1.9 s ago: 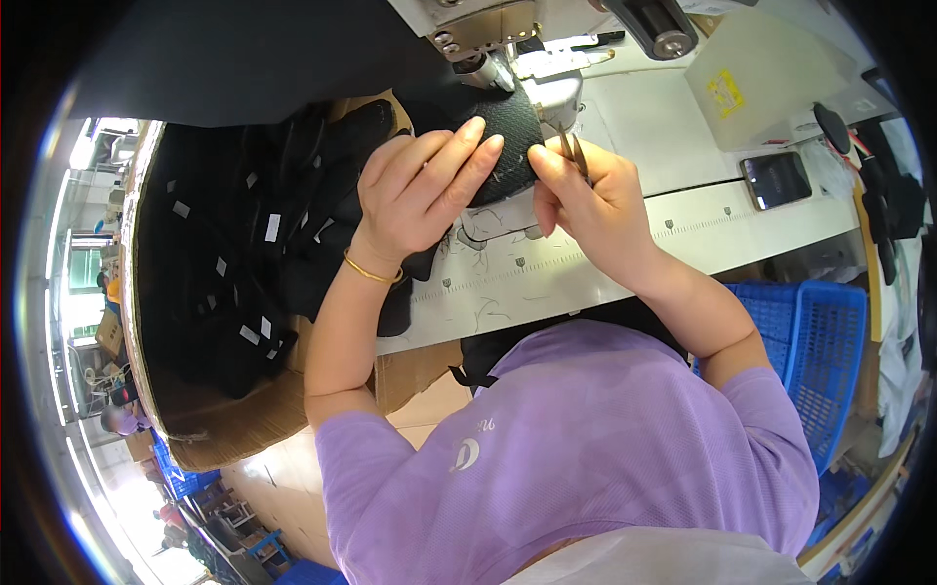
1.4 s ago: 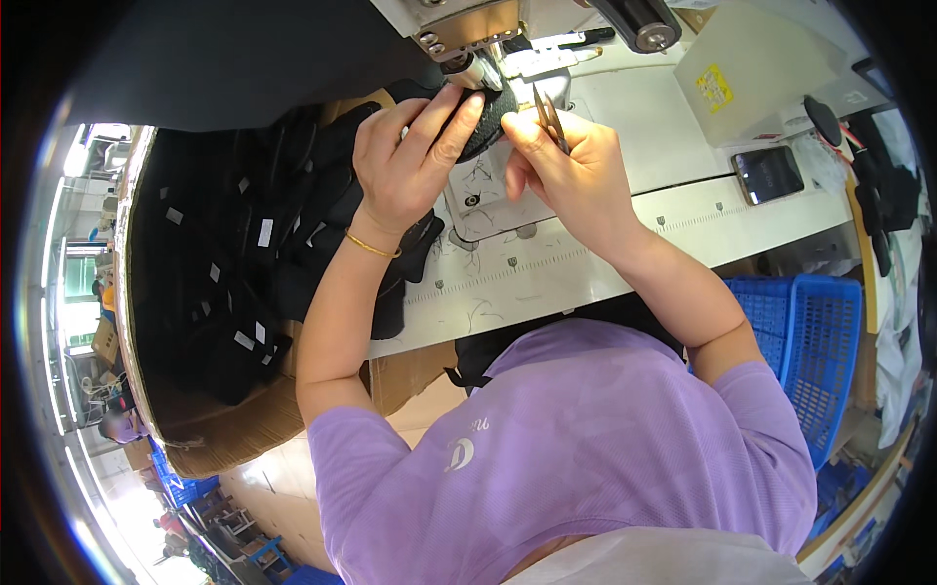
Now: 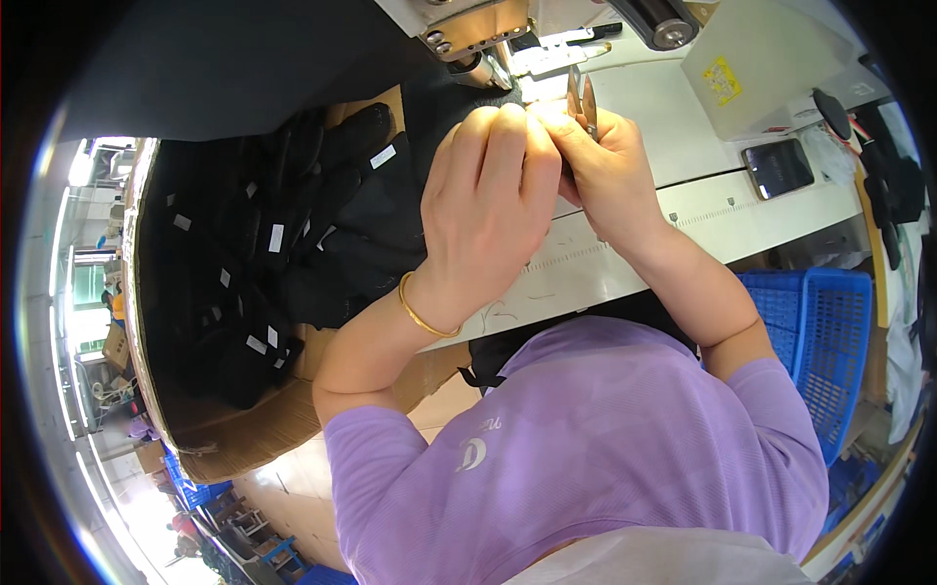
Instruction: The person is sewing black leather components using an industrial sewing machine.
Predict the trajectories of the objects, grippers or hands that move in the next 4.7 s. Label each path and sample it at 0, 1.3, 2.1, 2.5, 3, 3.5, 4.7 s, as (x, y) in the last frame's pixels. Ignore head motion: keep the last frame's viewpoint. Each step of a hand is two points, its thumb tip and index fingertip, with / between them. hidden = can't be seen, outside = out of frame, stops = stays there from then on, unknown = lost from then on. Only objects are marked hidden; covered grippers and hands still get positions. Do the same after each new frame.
metal thread snips: (583, 108) hidden (551, 213) (594, 200) (550, 197) hidden (583, 193)
black leather shoe tongue piece: (471, 105) (500, 244) (517, 262) (512, 211) (511, 246) (527, 235) hidden
black leather shoe tongue piece: (387, 202) (387, 202) (387, 202) (387, 202) (387, 202) (387, 202) (492, 184)
left hand: (526, 156)/(528, 135) (476, 208)/(492, 186) (514, 220)/(523, 209) (483, 179)/(500, 176) (485, 198)/(506, 197) (503, 188)/(516, 187) (473, 145)/(438, 94)
right hand: (543, 108)/(543, 154) (547, 190)/(543, 226) (558, 229)/(571, 205) (568, 209)/(562, 211) (551, 199)/(539, 203) (561, 196)/(560, 207) (547, 198)/(550, 197)

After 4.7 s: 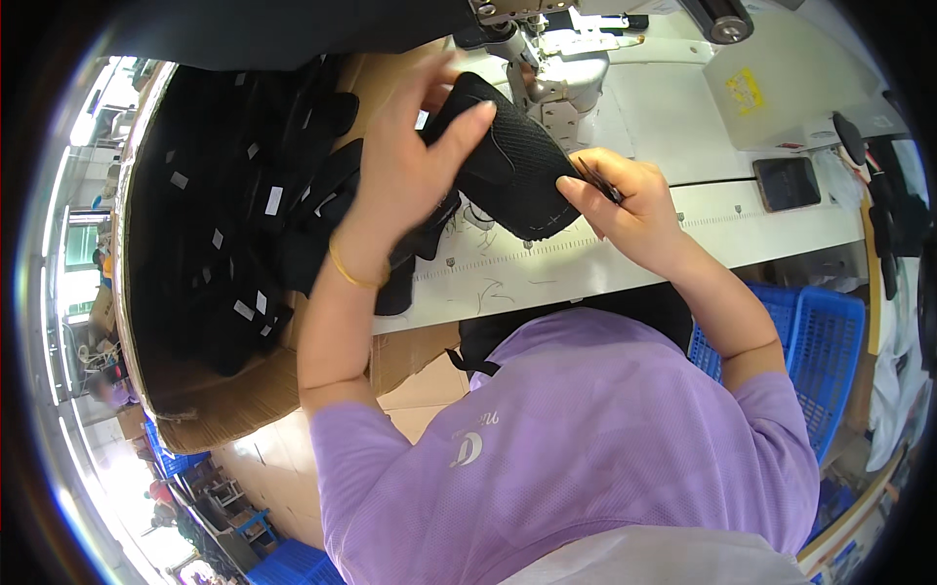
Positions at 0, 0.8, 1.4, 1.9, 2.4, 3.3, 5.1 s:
metal thread snips: (597, 181) (607, 146) (590, 113) (598, 99) (597, 97) (605, 93) (578, 259)
black leather shoe tongue piece: (509, 161) (507, 114) (508, 87) (470, 77) (457, 75) (483, 59) (508, 210)
left hand: (493, 120)/(460, 66) (461, 59)/(453, 36) (481, 119)/(515, 93) (489, 121)/(513, 83) (526, 114)/(508, 81) (534, 118)/(541, 101) (493, 182)/(510, 170)
right hand: (562, 182)/(563, 182) (568, 140)/(572, 178) (548, 110)/(548, 161) (553, 98)/(549, 153) (555, 95)/(548, 142) (567, 95)/(564, 142) (556, 254)/(561, 228)

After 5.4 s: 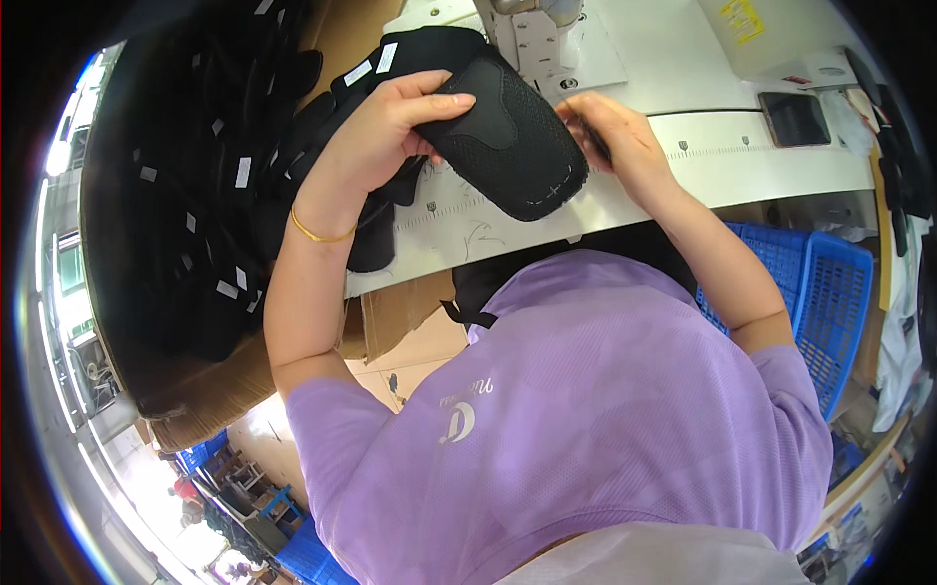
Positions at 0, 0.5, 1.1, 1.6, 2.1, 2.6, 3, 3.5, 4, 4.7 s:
metal thread snips: (596, 140) (585, 119) (579, 106) (573, 94) (612, 68) (572, 61) (565, 47) (564, 12) (576, 2) outside
black leather shoe tongue piece: (427, 51) (427, 51) (443, 52) (470, 114) (476, 53) (451, 38) (458, 24) (447, 2) outside (458, 23)
left hand: (469, 96)/(480, 104) (492, 95)/(504, 104) (426, 47)/(381, 39) (399, 103)/(406, 91) outside outside (450, 57)/(480, 29) (430, 31)/outside (501, 31)/outside (531, 74)/(533, 41)
right hand: (571, 106)/(555, 123) (577, 86)/(560, 119) outside (548, 95)/(535, 113) (559, 55)/(561, 99) (527, 59)/(531, 106) (524, 41)/(527, 93) (521, 7)/(514, 58) (529, 2)/(518, 50) (545, 1)/(545, 56)

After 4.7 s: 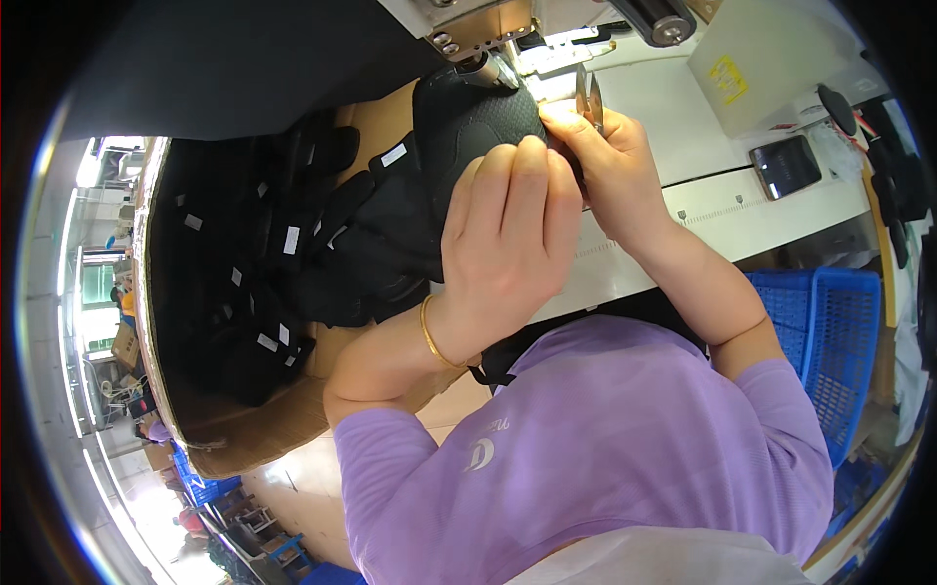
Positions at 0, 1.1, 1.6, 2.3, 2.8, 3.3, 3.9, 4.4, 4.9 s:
metal thread snips: (590, 104) (587, 150) (545, 204) (557, 183) hidden hidden hidden (577, 139) (577, 175)
black leather shoe tongue piece: (483, 132) (458, 100) (507, 254) (513, 230) (574, 235) hidden hidden hidden hidden
black leather shoe tongue piece: (398, 202) (398, 202) (398, 202) (398, 202) (398, 202) (388, 200) (417, 195) (489, 153) (493, 136)
left hand: (543, 179)/(543, 155) (484, 133)/(489, 103) (486, 211)/(508, 190) (469, 192)/(491, 184) (503, 198)/(492, 189) (418, 202)/(362, 188) (422, 191)/(396, 164) (450, 80)/(461, 71) (461, 87)/(465, 82)
right hand: (552, 110)/(554, 159) (559, 147)/(532, 168) (538, 217)/(543, 192) (564, 185)/(552, 193) (603, 208)/(598, 208) (563, 10)/(563, 13) (591, 156)/(582, 163) (542, 150)/(551, 161) (539, 164)/(549, 188)

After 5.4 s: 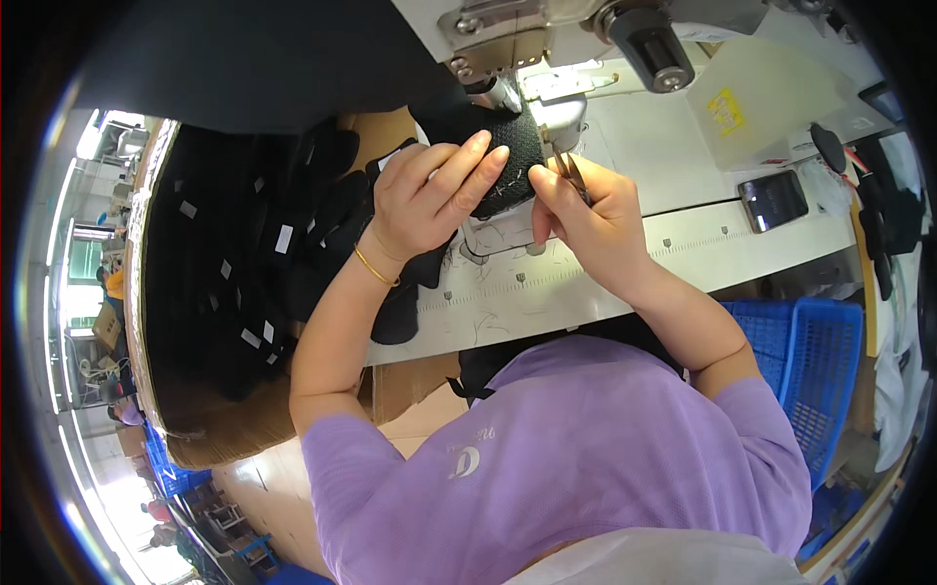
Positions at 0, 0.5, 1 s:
metal thread snips: (571, 175) (565, 138) (574, 132)
black leather shoe tongue piece: (480, 146) (469, 122) (447, 122)
left hand: (469, 168)/(502, 146) (464, 144)/(494, 111) (494, 159)/(500, 126)
right hand: (534, 171)/(544, 213) (530, 139)/(527, 173) (538, 133)/(534, 176)

